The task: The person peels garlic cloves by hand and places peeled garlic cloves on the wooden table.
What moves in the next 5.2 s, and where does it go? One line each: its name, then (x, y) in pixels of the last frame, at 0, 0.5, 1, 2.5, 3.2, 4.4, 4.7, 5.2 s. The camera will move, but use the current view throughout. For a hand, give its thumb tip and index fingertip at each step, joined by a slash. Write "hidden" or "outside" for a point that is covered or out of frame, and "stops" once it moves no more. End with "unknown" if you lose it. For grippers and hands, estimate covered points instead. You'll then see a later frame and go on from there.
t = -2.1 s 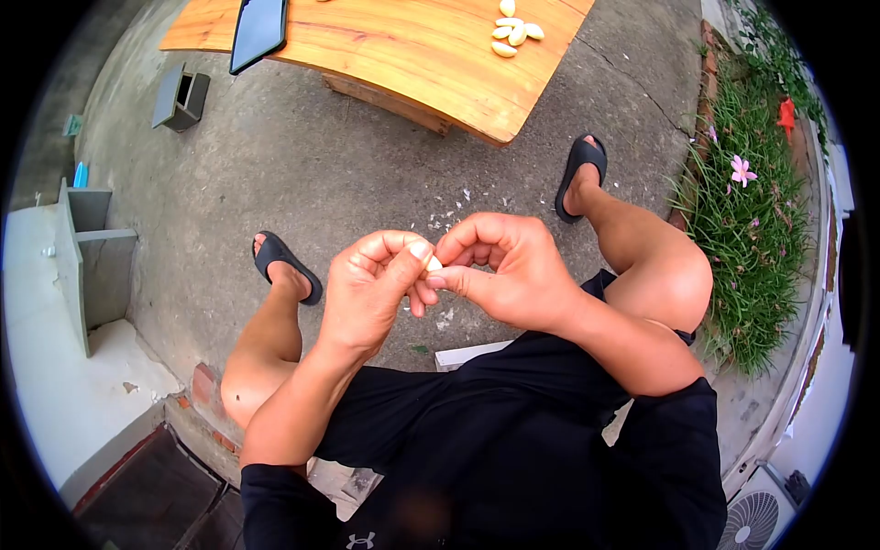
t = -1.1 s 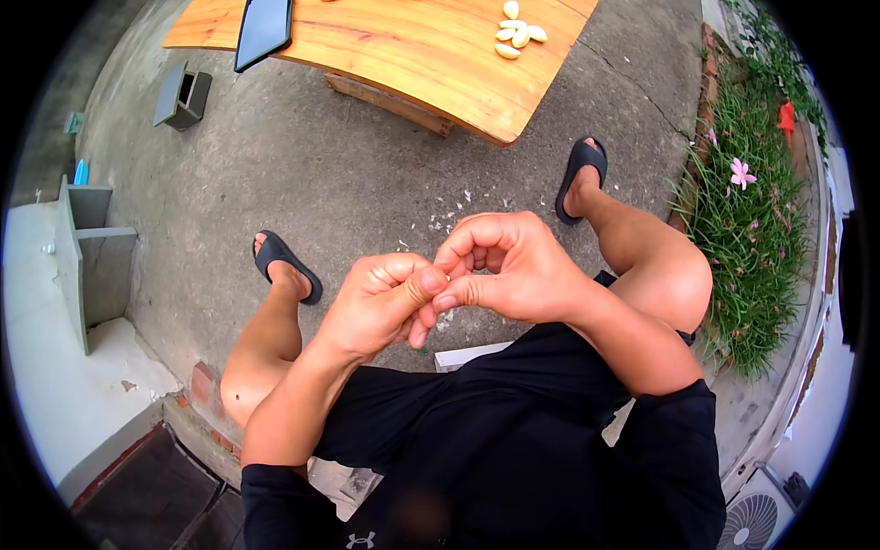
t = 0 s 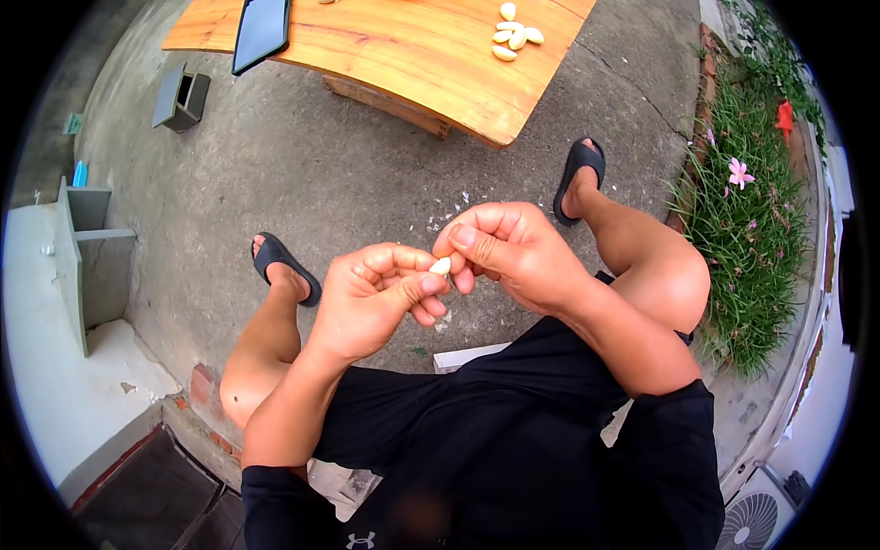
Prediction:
small garlic clove: (440, 267) (437, 258) hidden hidden (482, 16) stops
white partial garlic bulb: outside outside outside outside (354, 212) (392, 246) (390, 257) hidden
left hand: (434, 279)/(441, 267) (427, 265)/(430, 261) (412, 261)/(415, 258) (339, 204)/(351, 185) (324, 193)/(355, 180) (376, 224)/(399, 219) (383, 223)/(414, 202) (396, 224)/(420, 213)
right hand: (450, 240)/(441, 255) (443, 252)/(439, 258) (423, 246)/(430, 251) outside (347, 231)/(325, 202) (407, 242)/(395, 219) (411, 231)/(392, 206) (419, 233)/(403, 215)

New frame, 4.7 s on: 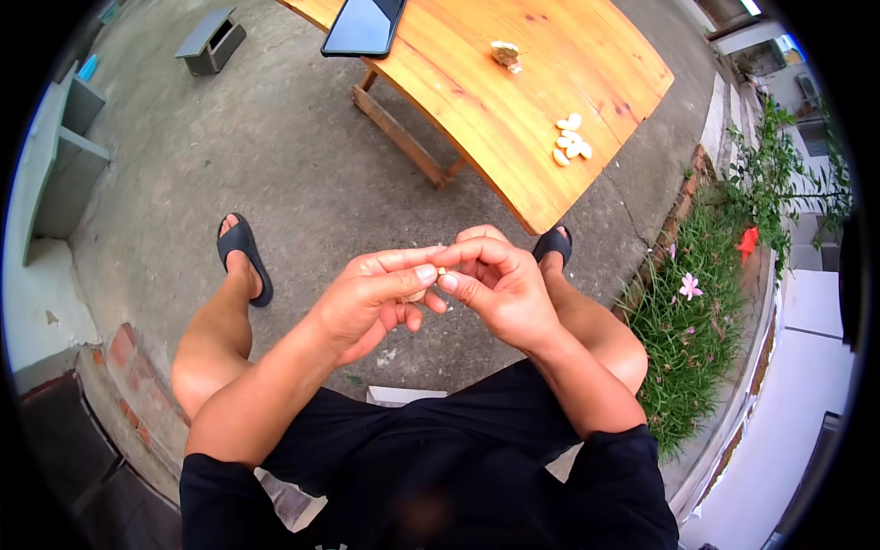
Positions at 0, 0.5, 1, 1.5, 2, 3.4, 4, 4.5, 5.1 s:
left hand: (429, 266)/(451, 254) (436, 270)/(452, 266) (439, 271)/(446, 257) (440, 290)/(451, 275) (441, 296)/(454, 276) (437, 282)/(444, 265) (436, 288)/(448, 273) (427, 271)/(439, 259) (432, 276)/(437, 265)
right hand: (445, 279)/(437, 252) (451, 283)/(443, 264) (463, 278)/(458, 265) (461, 293)/(464, 287) (459, 295)/(467, 289) (460, 297)/(466, 292) (461, 294)/(470, 289) (480, 289)/(487, 283) (459, 293)/(459, 279)

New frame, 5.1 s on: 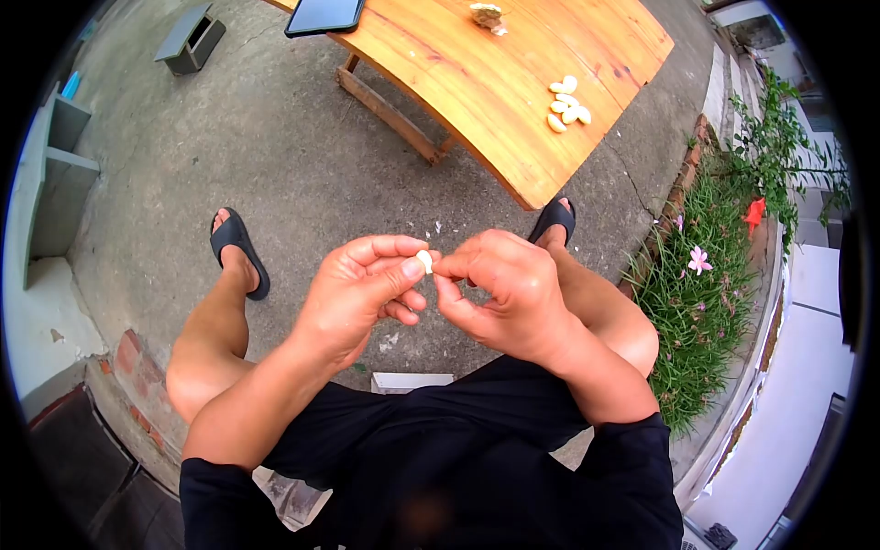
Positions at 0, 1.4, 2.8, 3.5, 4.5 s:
white partial garlic bulb: hidden hidden (375, 281) hidden (388, 296)
right hand: (447, 281)/(445, 266) (462, 272)/(472, 264) (447, 269)/(445, 257) (444, 273)/(452, 266) (471, 274)/(478, 262)

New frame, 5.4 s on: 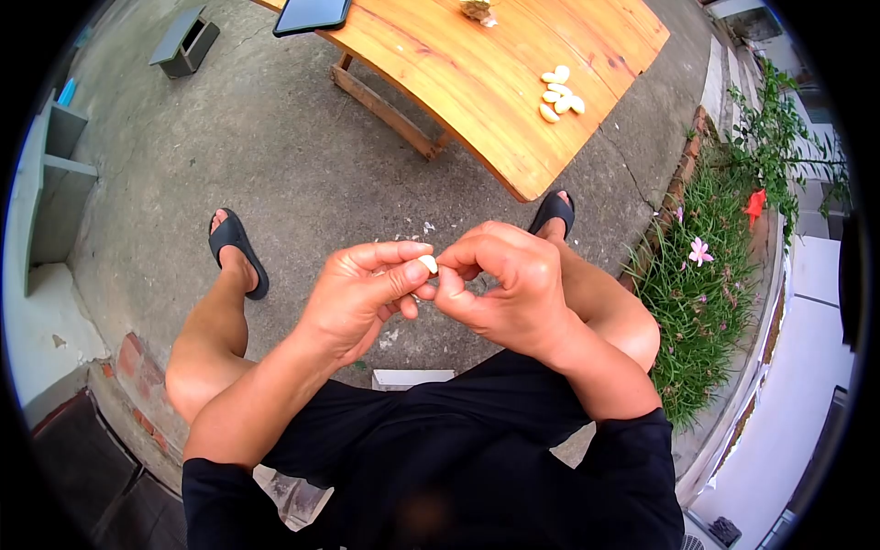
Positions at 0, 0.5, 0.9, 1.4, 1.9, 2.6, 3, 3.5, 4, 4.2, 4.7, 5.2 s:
white partial garlic bulb: hidden hidden hidden (398, 294) hidden hidden hidden (387, 302) (377, 289) (380, 291) (368, 288) (367, 286)
small garlic clove: (428, 264) (432, 264) (428, 261) (425, 261) (433, 263) (423, 267) (420, 273) (427, 268) (431, 277) (439, 282) (423, 274) (425, 273)
left hand: (418, 268)/(430, 251) (415, 264)/(432, 246) (414, 264)/(435, 242) (409, 264)/(433, 241) (418, 271)/(441, 240) (410, 264)/(434, 255) (409, 262)/(429, 261) (411, 254)/(428, 257) (429, 282)/(433, 274) (432, 287)/(436, 277) (419, 282)/(423, 269) (417, 284)/(418, 272)
right hand: (444, 273)/(453, 269) (451, 264)/(463, 258) (471, 251)/(477, 242) (453, 276)/(450, 263) (448, 271)/(463, 266) (439, 278)/(433, 255) (427, 284)/(427, 265) (434, 276)/(433, 263) (430, 259)/(437, 272) (430, 245)/(434, 274) (432, 267)/(433, 273) (421, 267)/(444, 280)

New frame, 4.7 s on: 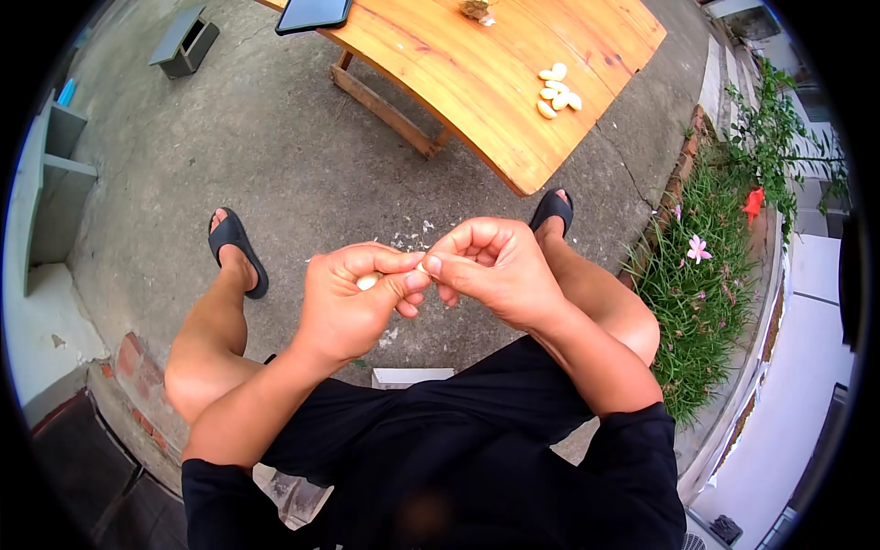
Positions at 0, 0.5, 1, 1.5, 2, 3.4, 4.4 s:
left hand: (419, 276)/(423, 263) (418, 278)/(419, 265) (419, 275)/(419, 259) (421, 283)/(423, 279) (418, 276)/(420, 255) (421, 283)/(428, 229) (423, 269)/(434, 240)
right hand: (432, 261)/(433, 267) (422, 260)/(444, 273) (443, 258)/(433, 260) (422, 286)/(438, 276) (444, 277)/(436, 260) (435, 254)/(438, 264) (444, 235)/(458, 246)

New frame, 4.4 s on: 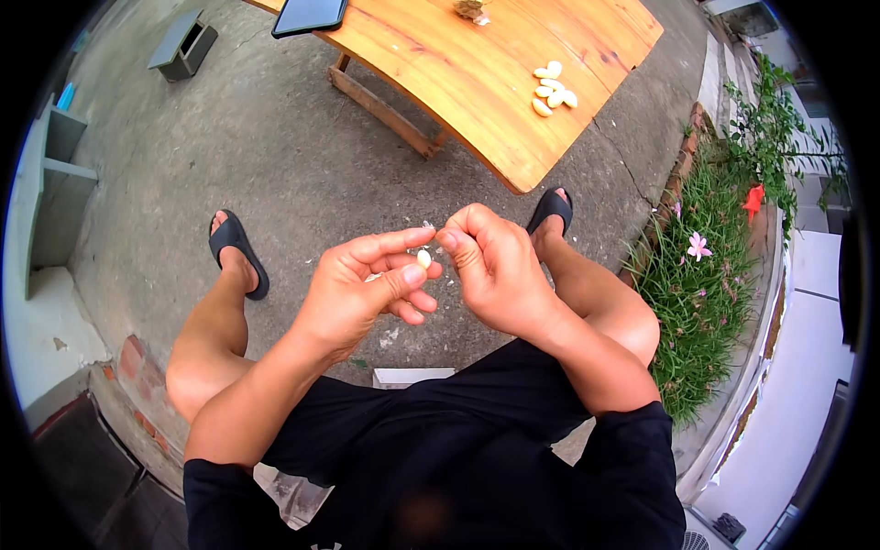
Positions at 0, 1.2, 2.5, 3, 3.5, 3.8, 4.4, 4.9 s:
white partial garlic bulb: (373, 278) hidden (376, 289) (369, 280) (363, 268) (380, 295) (397, 249) (413, 239)
small garlic clove: (424, 258) (423, 264) (437, 281) (423, 264) (417, 256) (424, 265) (544, 109) (550, 115)
left hand: (420, 268)/(431, 239) (413, 267)/(424, 236) (426, 289)/(436, 240) (414, 270)/(430, 240) (402, 253)/(412, 250) (391, 235)/(402, 259) (404, 247)/(424, 219) (401, 248)/(420, 217)
right hand: (440, 234)/(455, 245) (435, 247)/(425, 258) (430, 243)/(426, 272) (433, 246)/(419, 262) (428, 262)/(419, 245) (441, 269)/(442, 256) (556, 118)/(563, 114) (490, 213)/(514, 172)

